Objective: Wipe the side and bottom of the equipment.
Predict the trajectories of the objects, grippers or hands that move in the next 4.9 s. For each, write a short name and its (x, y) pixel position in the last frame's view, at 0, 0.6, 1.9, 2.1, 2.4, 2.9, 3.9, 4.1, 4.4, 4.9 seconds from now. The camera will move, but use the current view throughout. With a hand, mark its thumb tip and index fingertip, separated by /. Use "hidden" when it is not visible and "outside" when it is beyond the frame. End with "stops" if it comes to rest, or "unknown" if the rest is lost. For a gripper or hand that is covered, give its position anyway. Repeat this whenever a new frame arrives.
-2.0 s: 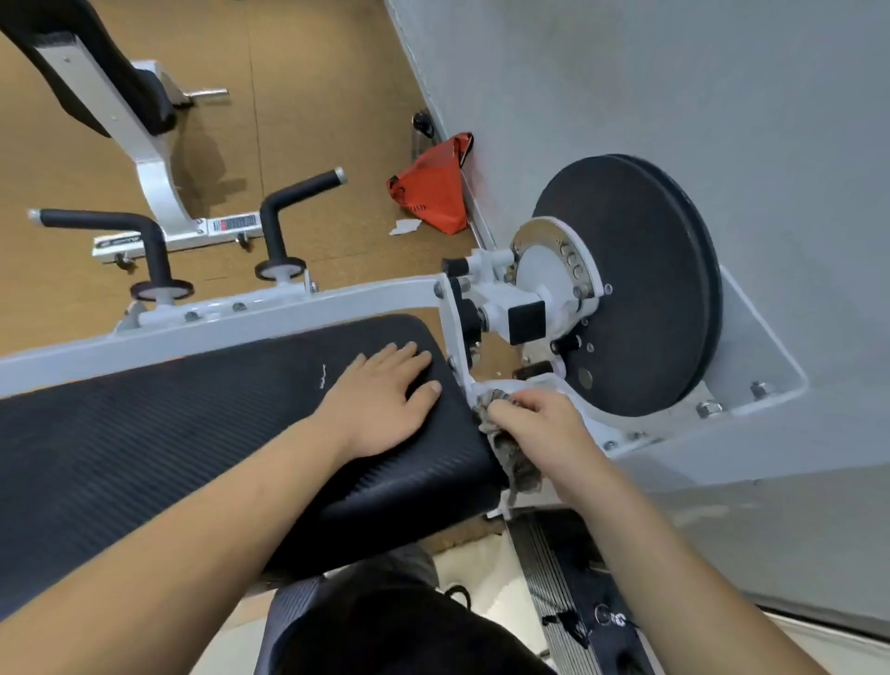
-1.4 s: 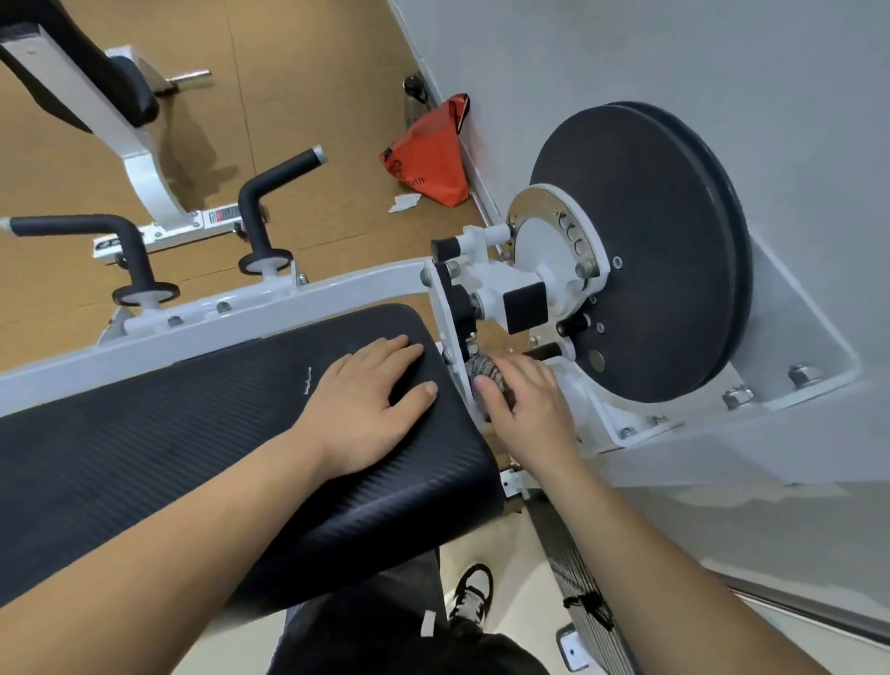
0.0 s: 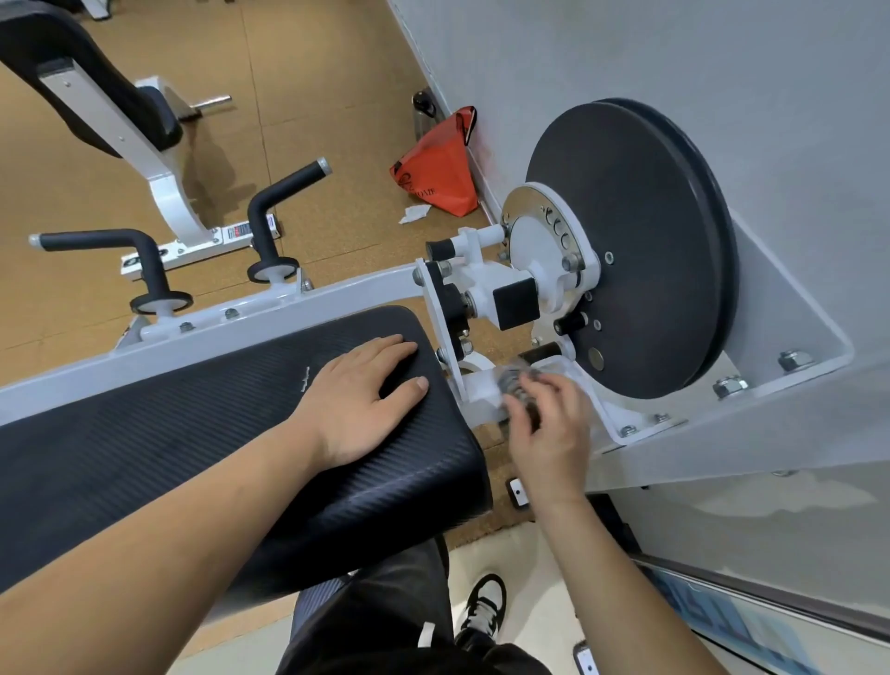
gray cleaning cloth: (517, 385) (567, 391) (574, 370) (508, 378) (540, 365) (555, 387) (541, 425) (541, 456) (593, 476) (594, 414)
left hand: (421, 377)/(415, 342) (421, 377)/(415, 341) (420, 377)/(414, 341) (421, 377)/(415, 341) (421, 376)/(414, 340) (423, 375)/(414, 340) (422, 377)/(412, 343) (491, 424)/(506, 386) (603, 504)/(592, 454) (606, 425)/(594, 402)
right hand: (514, 400)/(523, 389) (559, 400)/(566, 401) (560, 386)/(560, 382) (505, 403)/(503, 392) (538, 376)/(538, 376) (543, 402)/(545, 406) (556, 415)/(559, 423) (557, 445)/(561, 454) (612, 482)/(597, 484) (664, 471)/(673, 470)

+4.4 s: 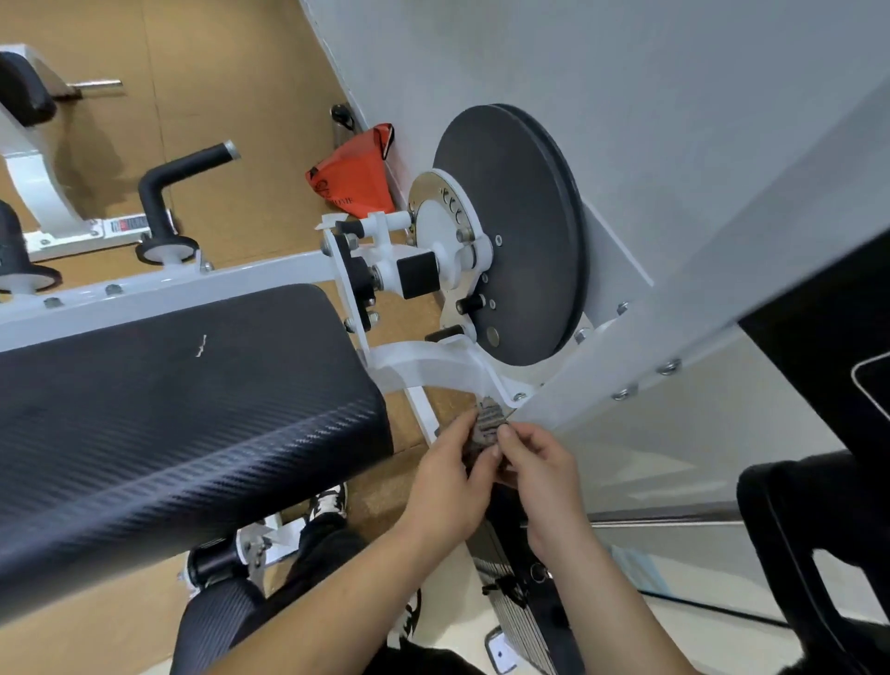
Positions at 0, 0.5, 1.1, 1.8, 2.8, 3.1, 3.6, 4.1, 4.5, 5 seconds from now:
gray cleaning cloth: (487, 426) (491, 382) (484, 415) (499, 400) (581, 374) (553, 381) (535, 387) (521, 417) (517, 432) (563, 455)
left hand: (494, 449)/(486, 407) (501, 389)/(492, 372) (488, 416)/(485, 402) (499, 396)/(497, 386) (572, 388)/(579, 353) (550, 391)/(557, 370) (544, 404)/(549, 377) (526, 433)/(537, 423) (517, 448)/(529, 441) (558, 452)/(574, 444)
right hand: (503, 431)/(490, 432) (547, 423)/(555, 427) (533, 450)/(545, 435) (540, 460)/(555, 432) (596, 443)/(593, 428) (599, 436)/(599, 418) (563, 479)/(570, 452) (573, 489)/(569, 456) (575, 489)/(572, 460) (560, 470)/(567, 438)

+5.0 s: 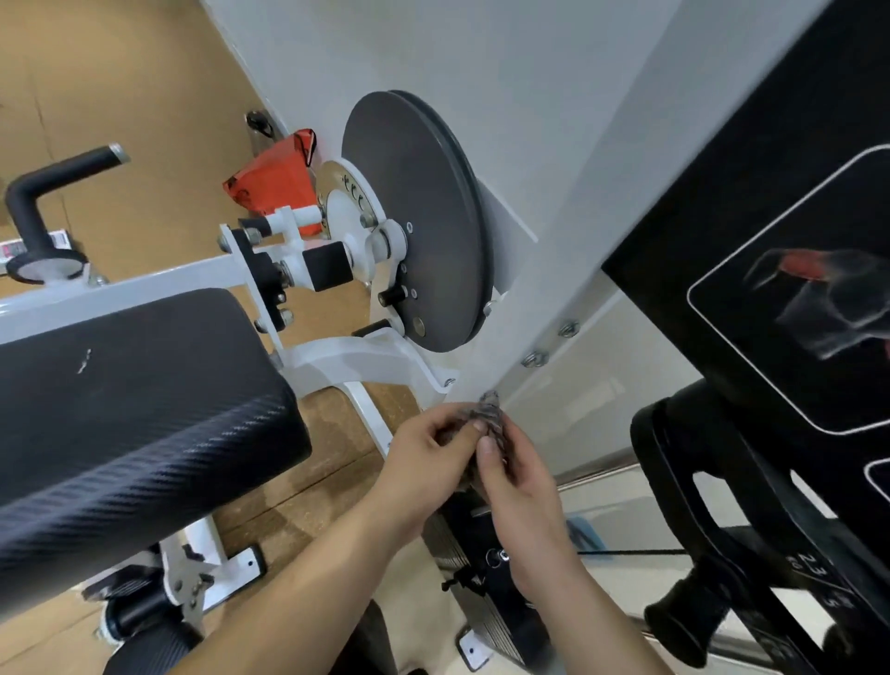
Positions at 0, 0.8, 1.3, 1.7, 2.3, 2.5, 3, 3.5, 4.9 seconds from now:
gray cleaning cloth: (484, 426) (532, 370) (534, 369) (533, 365) (550, 338) (564, 335) (576, 339) (537, 371) (500, 409)
left hand: (478, 423)/(492, 413) (478, 345)/(490, 323) (485, 357)/(493, 328) (490, 328)/(497, 323) (490, 321)/(497, 313) (492, 325)/(497, 314) (486, 336)/(495, 314) (477, 356)/(483, 335) (451, 384)/(458, 367)
right hand: (482, 440)/(488, 409) (533, 369)/(550, 345) (535, 369)/(545, 346) (534, 368)/(538, 354) (528, 327)/(564, 307) (548, 332)/(576, 307) (529, 358)/(586, 322) (540, 369)/(579, 339) (502, 396)/(518, 380)

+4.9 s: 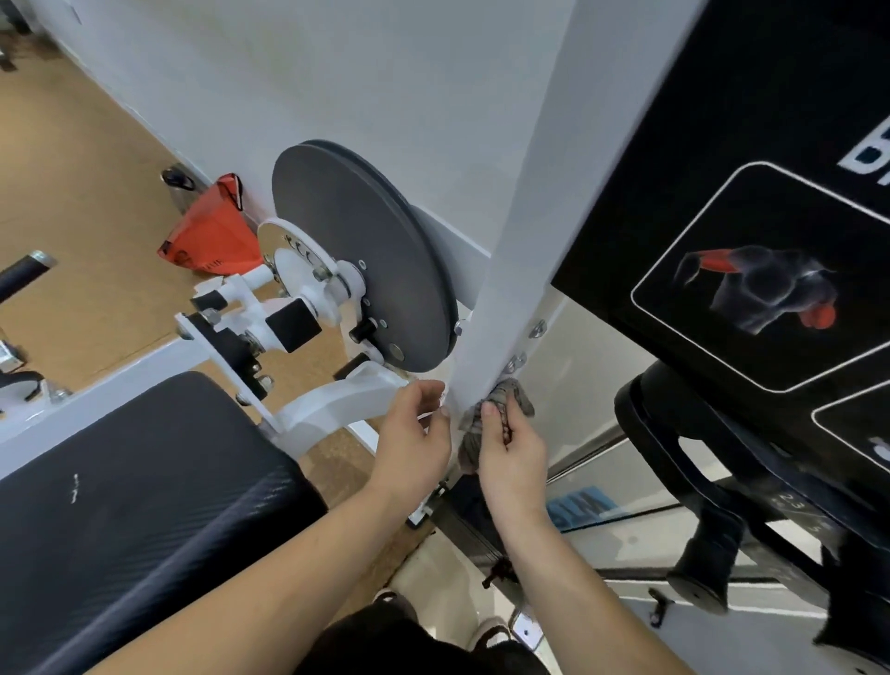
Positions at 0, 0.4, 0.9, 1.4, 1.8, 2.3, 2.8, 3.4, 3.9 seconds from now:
gray cleaning cloth: (494, 416) (499, 414) (499, 419) (491, 437) (490, 428) (493, 416) (487, 417) (474, 484) (440, 458)
left hand: (442, 406)/(444, 388) (446, 410)/(445, 394) (444, 416)/(442, 399) (445, 428)/(444, 428) (437, 430)/(439, 429) (438, 414)/(442, 419) (436, 413)/(443, 413) (459, 457)/(459, 440) (425, 437)/(419, 434)
right hand: (492, 405)/(503, 384) (487, 421)/(487, 397) (476, 423)/(502, 392) (461, 446)/(480, 426) (455, 440)/(485, 410) (462, 424)/(489, 394) (464, 424)/(489, 395) (471, 459)/(462, 465) (485, 441)/(495, 413)

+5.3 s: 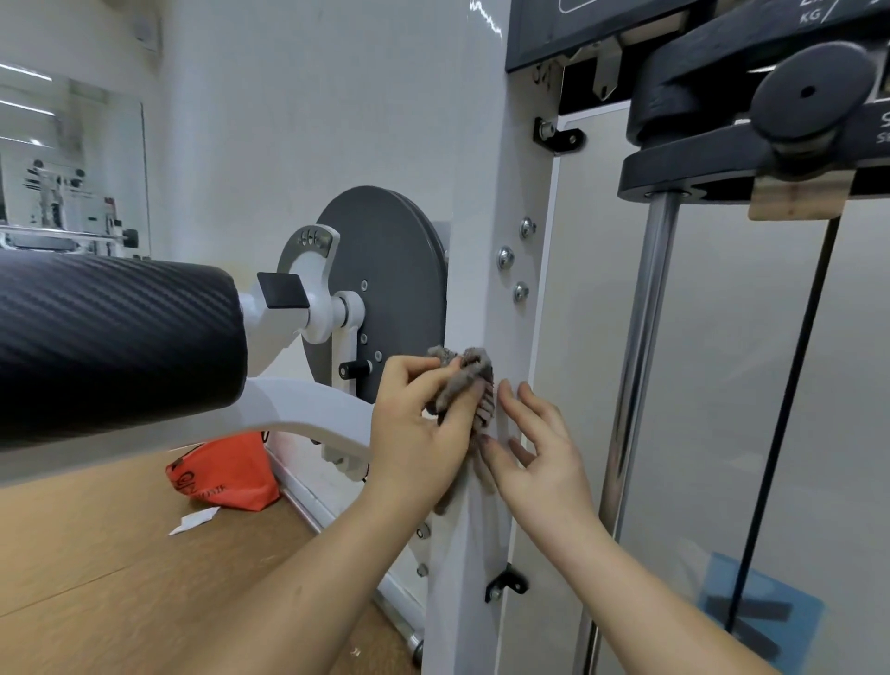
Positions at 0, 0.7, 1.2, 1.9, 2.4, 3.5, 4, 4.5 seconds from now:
gray cleaning cloth: (464, 397) (454, 348) (461, 347) (455, 553) (445, 545) (457, 642) outside (486, 639)
left hand: (469, 384)/(471, 373) (473, 338)/(471, 291) (470, 342)/(455, 301) (456, 561)/(465, 518) (445, 588)/(463, 535) (442, 584)/(438, 585) (454, 652)/(459, 630) outside/(397, 673)
right hand: (484, 438)/(499, 383) (481, 438)/(499, 382) (483, 440)/(499, 383) (494, 498)/(496, 459) (510, 528)/(503, 498) (499, 599)/(476, 600) (467, 656)/(456, 646) (472, 645)/outside

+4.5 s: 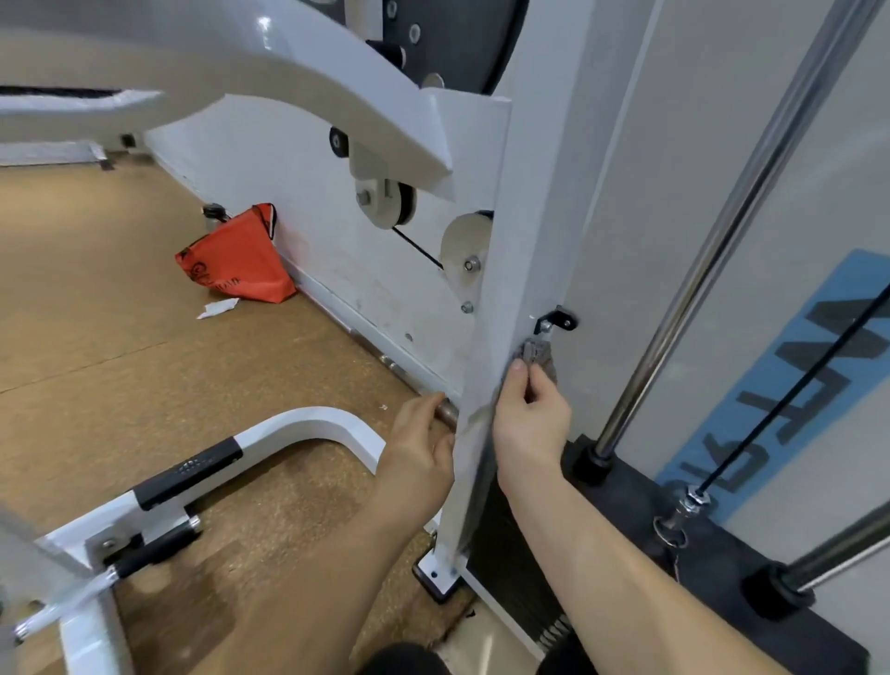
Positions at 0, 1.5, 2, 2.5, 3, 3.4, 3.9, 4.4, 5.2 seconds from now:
gray cleaning cloth: (535, 362) (473, 406) (485, 401) (478, 429) (470, 413) (477, 418) (471, 449) (467, 467) (473, 441)
left hand: (444, 435)/(443, 392) (458, 419)/(463, 376) (479, 390)/(481, 385) (478, 416)/(468, 396) (466, 397)/(452, 384) (472, 400)/(461, 390) (465, 427)/(464, 422) (468, 456)/(466, 451) (464, 430)/(467, 423)
right hand: (520, 367)/(505, 389) (519, 413)/(517, 391) (582, 462)/(617, 429) (570, 439)/(588, 445) (560, 443)/(585, 452) (528, 534)/(554, 497) (514, 488)/(510, 471) (507, 484)/(514, 468) (510, 479)/(512, 467)

